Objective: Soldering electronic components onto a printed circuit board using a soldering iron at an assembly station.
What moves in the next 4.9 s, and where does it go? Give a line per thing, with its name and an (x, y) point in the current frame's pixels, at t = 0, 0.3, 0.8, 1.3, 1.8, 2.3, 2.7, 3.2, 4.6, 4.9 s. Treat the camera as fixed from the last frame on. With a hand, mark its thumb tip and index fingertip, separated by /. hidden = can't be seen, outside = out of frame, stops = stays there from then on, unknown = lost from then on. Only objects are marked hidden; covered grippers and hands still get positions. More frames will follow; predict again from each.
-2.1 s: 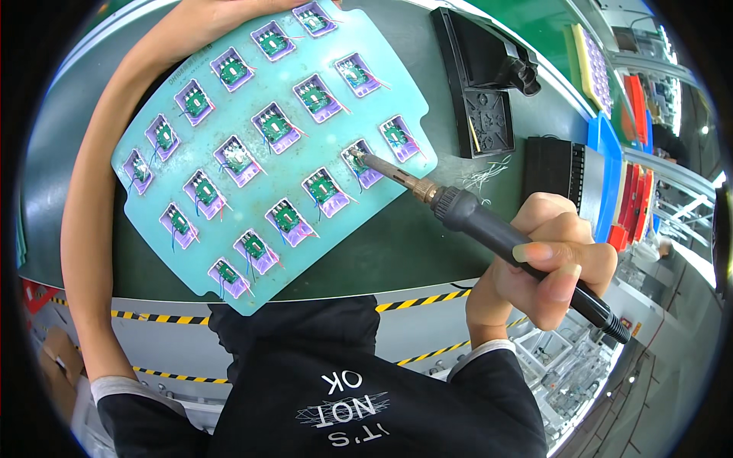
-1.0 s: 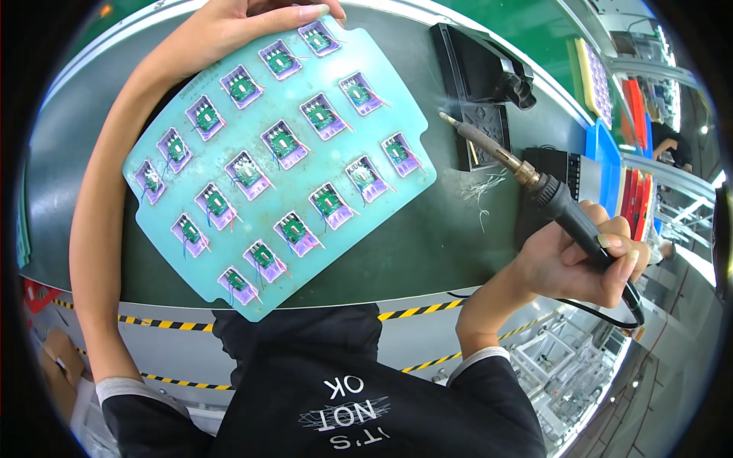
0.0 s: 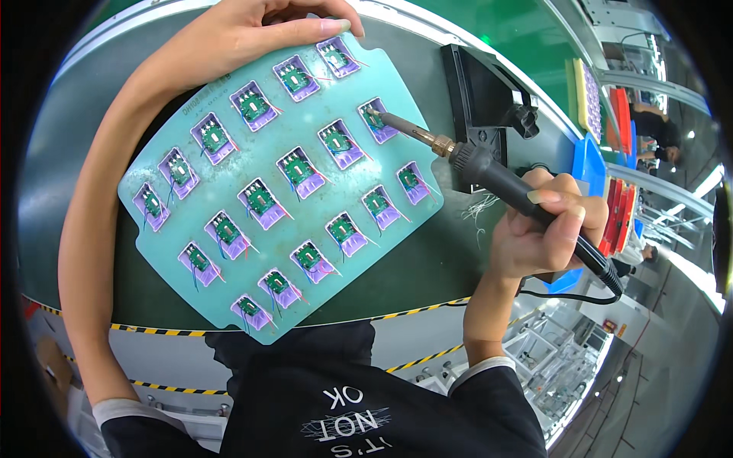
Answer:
white and orange fixture tray of purple circuit modules: (283, 185) (277, 186) (273, 187) (275, 185) (282, 191) (302, 200) (300, 193) (294, 190) (292, 178) (289, 179)
teal cover plate with rectangular cutouts: (283, 185) (277, 186) (273, 187) (275, 185) (282, 191) (302, 200) (300, 193) (294, 190) (292, 178) (289, 179)
black soldering iron: (498, 180) (490, 182) (507, 182) (574, 190) (595, 204) (610, 206) (608, 200) (611, 202) (543, 128) (545, 129)
left hand: (345, 28)/(384, 28) (328, 29)/(348, 29) (344, 24)/(377, 24) (318, 35)/(335, 43) (331, 37)/(345, 46) (337, 31)/(349, 37) (320, 22)/(346, 21) (323, 26)/(343, 27) (338, 17)/(353, 14) (334, 17)/(349, 15)
right hand: (576, 215)/(553, 196) (574, 221)/(549, 196) (592, 224)/(567, 207) (631, 241)/(608, 234) (631, 245)/(610, 249) (638, 251)/(627, 237) (645, 251)/(617, 252) (644, 257)/(613, 259) (585, 138)/(568, 135) (578, 134)/(564, 133)

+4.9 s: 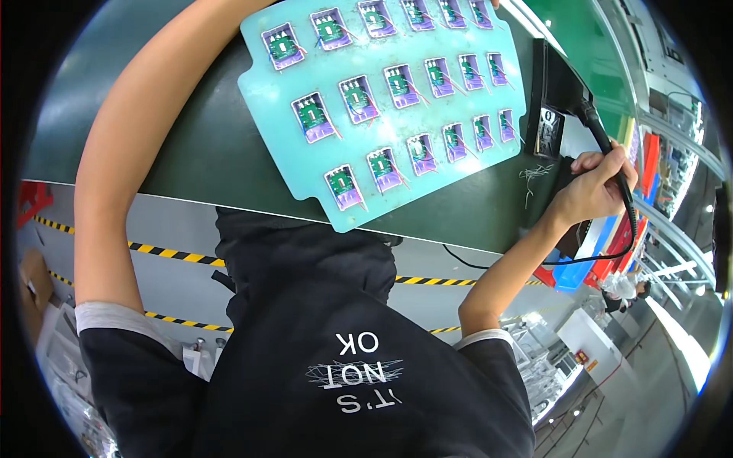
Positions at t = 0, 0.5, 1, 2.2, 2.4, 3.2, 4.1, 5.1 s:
white and orange fixture tray of purple circuit modules: (386, 101) (374, 92) (372, 88) (383, 97) (383, 93) (380, 109) (383, 110) (376, 112)
teal cover plate with rectangular cutouts: (386, 101) (374, 92) (372, 88) (383, 97) (383, 93) (380, 109) (383, 110) (376, 112)
left hand: outside outside (135, 71)/(174, 76) (218, 83)/(255, 78) (209, 75)/(276, 95) (233, 51)/(290, 73) (248, 59)/(291, 93) (257, 62)/(273, 102)
right hand: (620, 149)/(609, 146) (602, 141)/(598, 143) (592, 166)/(609, 162) (591, 208)/(578, 211) (485, 182)/(483, 191) (470, 170)/(472, 195) (478, 172)/(469, 197) (485, 169)/(477, 200)

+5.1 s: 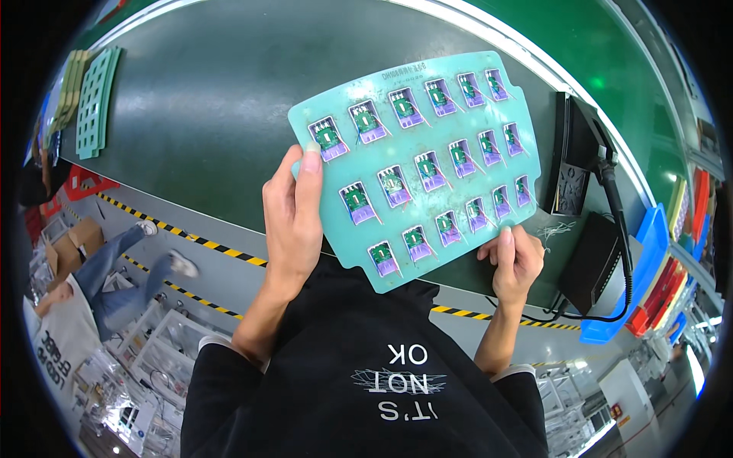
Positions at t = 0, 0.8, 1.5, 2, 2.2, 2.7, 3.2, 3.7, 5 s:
white and orange fixture tray of purple circuit modules: (418, 168) (420, 154) (419, 152) (424, 150) (424, 150) (418, 118) outside outside outside
teal cover plate with rectangular cutouts: (418, 168) (422, 153) (424, 152) (433, 151) (435, 151) (511, 144) outside outside hidden
left hand: (310, 150)/(327, 173) (294, 147)/(334, 142) (306, 146)/(329, 133) (310, 144)/(329, 131) (308, 144)/(326, 131) (301, 93)/(325, 83) outside outside (85, 96)/(98, 72)
right hand: (503, 227)/(497, 253) (494, 226)/(485, 246) (483, 228)/(480, 242) (479, 228)/(480, 243) (478, 228)/(480, 243) (470, 229)/(476, 245) (466, 227)/(471, 238) (464, 225)/(473, 237) (473, 221)/(484, 237)

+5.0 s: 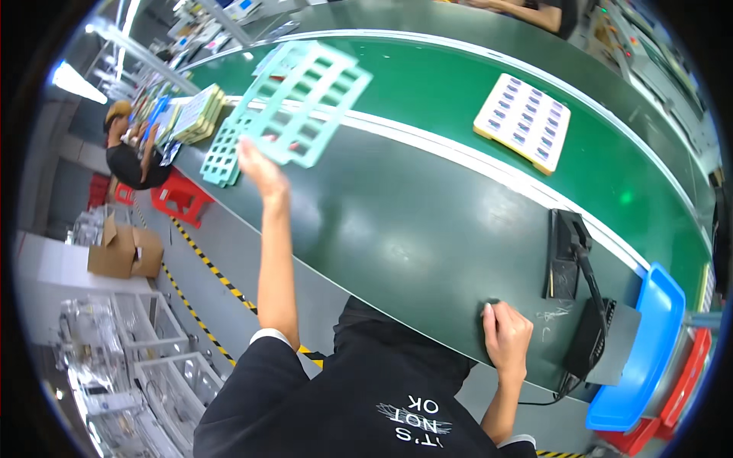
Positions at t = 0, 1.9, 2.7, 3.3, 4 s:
teal cover plate with rectangular cutouts: (305, 103) (198, 158) hidden hidden hidden
left hand: (243, 139)/(254, 129) (447, 164)/(422, 175) (512, 138)/(477, 146) (457, 160)/(416, 147) (447, 193)/(412, 164)
right hand: (488, 307)/(496, 320) (460, 308)/(471, 323) (472, 294)/(474, 309) (474, 280)/(473, 293) (460, 262)/(463, 275)

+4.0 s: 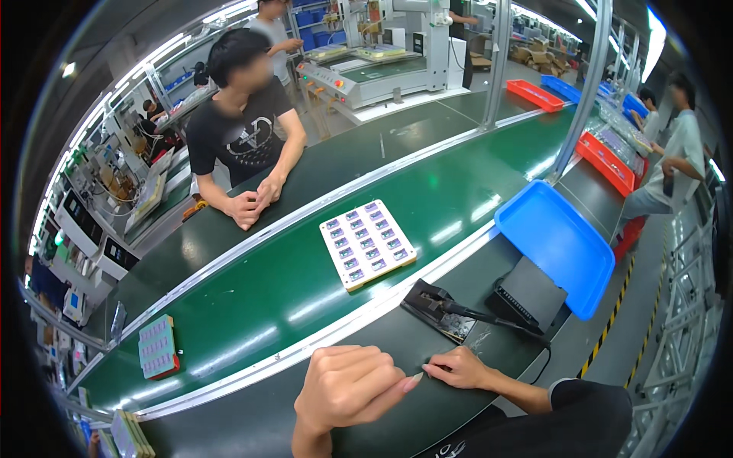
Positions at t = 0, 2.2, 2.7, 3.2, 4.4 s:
left hand: (410, 377)/(384, 387) outside outside outside outside
right hand: (424, 370)/(433, 372) (407, 375)/(419, 376) (403, 376)/(416, 377) (399, 379)/(412, 379) (390, 381)/(404, 383)

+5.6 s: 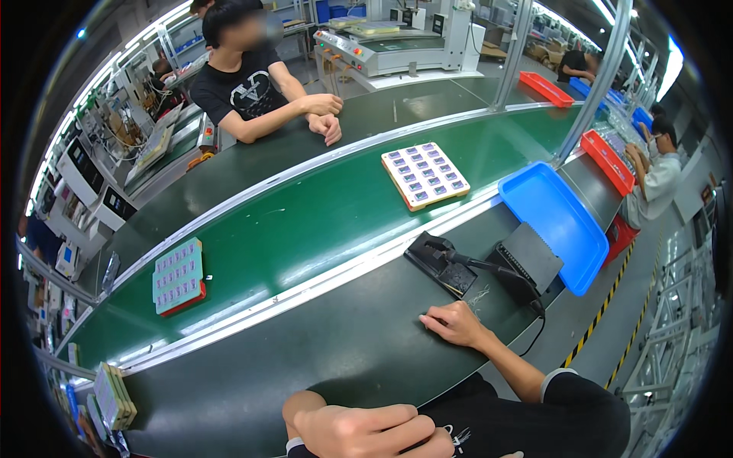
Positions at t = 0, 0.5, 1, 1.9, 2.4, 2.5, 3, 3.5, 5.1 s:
left hand: (493, 442)/(499, 435) outside outside outside outside outside outside outside (145, 383)/(150, 380)
right hand: (423, 320)/(433, 323) (418, 322)/(428, 325) (413, 324)/(425, 327) (404, 329)/(416, 332) unknown

